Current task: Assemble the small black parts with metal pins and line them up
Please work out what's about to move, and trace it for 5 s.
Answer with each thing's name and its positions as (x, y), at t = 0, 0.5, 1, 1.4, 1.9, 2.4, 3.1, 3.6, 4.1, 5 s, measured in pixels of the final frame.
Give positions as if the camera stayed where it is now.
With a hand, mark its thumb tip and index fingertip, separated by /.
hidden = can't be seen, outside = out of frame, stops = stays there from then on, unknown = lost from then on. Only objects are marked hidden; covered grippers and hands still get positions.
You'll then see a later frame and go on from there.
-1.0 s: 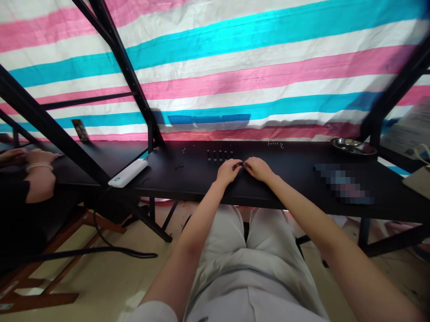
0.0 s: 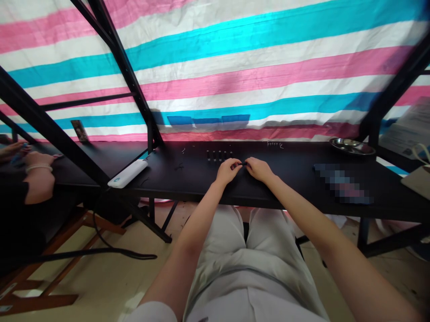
small black part with metal pin: (243, 164) (241, 164) (236, 158) stops
left hand: (240, 166)/(241, 163) (232, 159)/(233, 158) (224, 159)/(226, 158) (225, 160)/(227, 158) (239, 167)/(241, 163) (245, 174)/(249, 168) (246, 173)/(248, 167) (241, 165)/(244, 167) (226, 158)/(230, 164) (227, 159)/(231, 164)
right hand: (246, 166)/(245, 164) (242, 166)/(243, 165) (236, 162)/(238, 163) (235, 163)/(237, 161) (257, 169)/(258, 165) (257, 170)/(258, 163) unknown

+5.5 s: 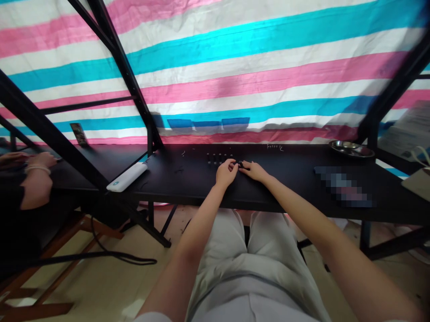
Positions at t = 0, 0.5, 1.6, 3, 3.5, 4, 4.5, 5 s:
small black part with metal pin: (239, 165) (241, 166) (240, 167) (267, 155) stops
left hand: (237, 165)/(237, 162) (237, 167)/(238, 165) (239, 170)/(240, 167) (237, 170)/(239, 168) (233, 168)/(235, 166) (232, 160)/(231, 152) (233, 160)/(231, 154) (237, 164)/(237, 162)
right hand: (240, 170)/(237, 167) (244, 167)/(242, 165) (240, 169)/(237, 169) (266, 158)/(266, 157) (267, 159)/(269, 158) (259, 167)/(262, 169) stops

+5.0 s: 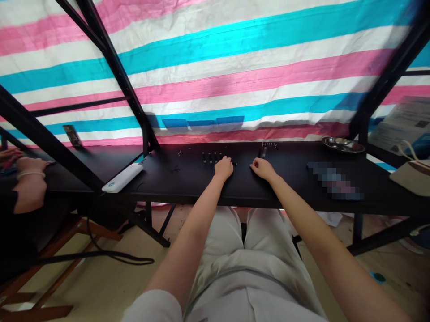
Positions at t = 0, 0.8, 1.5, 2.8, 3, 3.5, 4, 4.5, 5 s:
small black part with metal pin: (231, 161) (240, 162) (242, 164) (243, 159) (242, 163) (262, 154) stops
left hand: (231, 163)/(232, 161) (239, 165)/(239, 162) (240, 163)/(241, 162) (238, 163)/(240, 160) (241, 166)/(244, 163) (236, 164)/(239, 159) stops
right hand: (251, 166)/(253, 167) (244, 167)/(238, 161) (245, 166)/(245, 166) (249, 162)/(248, 162) (245, 166)/(243, 165) (260, 156)/(261, 157) (260, 156)/(261, 157) (259, 157)/(261, 157) (263, 158)/(264, 158)

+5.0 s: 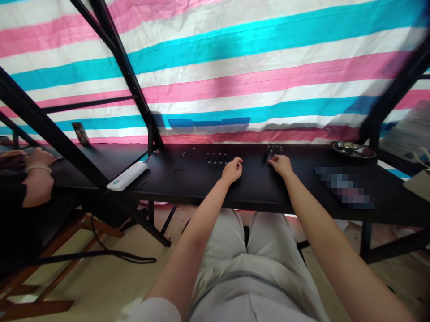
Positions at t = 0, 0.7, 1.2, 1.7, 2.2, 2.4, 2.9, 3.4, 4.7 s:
small black part with metal pin: (225, 158) (222, 155) (225, 156) (243, 162) (247, 164) stops
left hand: (240, 167)/(243, 163) (225, 158)/(225, 153) (229, 160)/(226, 153) (241, 163)/(244, 161) (245, 164)/(245, 162) (244, 163)/(245, 162) (243, 160)/(242, 164) (243, 158)/(239, 168) (246, 168)/(247, 163)
right hand: (269, 161)/(270, 161) (270, 165)/(272, 166) (263, 167)/(266, 172) (249, 167)/(249, 163) (251, 167)/(251, 166) stops

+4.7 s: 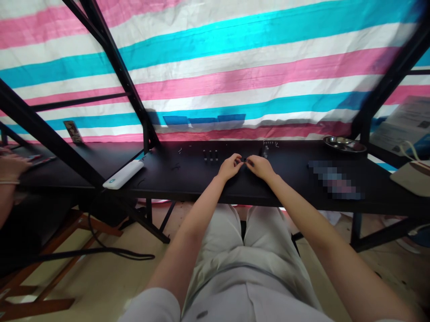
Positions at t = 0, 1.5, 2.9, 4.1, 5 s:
small black part with metal pin: (244, 162) (262, 154) (266, 155) stops
small black part with metal pin: (216, 155) (216, 155) (216, 152) (217, 154) (240, 160)
left hand: (242, 164)/(242, 159) (236, 162)/(239, 161) (218, 152)/(220, 149) (217, 155)/(219, 155) (240, 158)/(242, 160)
right hand: (247, 163)/(247, 163) (259, 156)/(261, 158) (265, 161)/(268, 160) (258, 158)/(259, 165) (243, 168)/(242, 167)

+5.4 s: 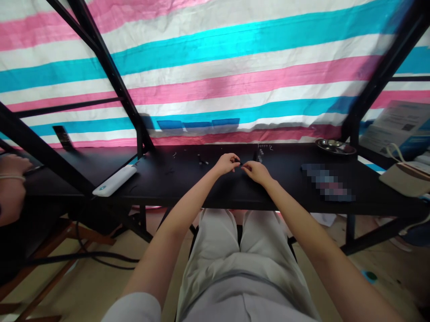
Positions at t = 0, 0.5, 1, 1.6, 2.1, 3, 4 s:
small black part with metal pin: (241, 165) (262, 160) (262, 161) (261, 162) (262, 159) (261, 158) hidden
small black part with metal pin: (205, 161) (205, 161) (205, 161) (205, 161) (207, 160) (210, 158) (241, 163)
left hand: (240, 164)/(240, 162) (247, 165)/(247, 163) (254, 165)/(252, 164) (257, 163)/(253, 163) (231, 154)/(232, 154) (210, 162)/(212, 166) (239, 166)/(241, 165)
right hand: (243, 168)/(242, 168) (262, 161)/(262, 162) (262, 164)/(261, 164) (261, 164)/(262, 164) (262, 160)/(264, 163) (258, 159)/(259, 164) (244, 164)/(243, 163)

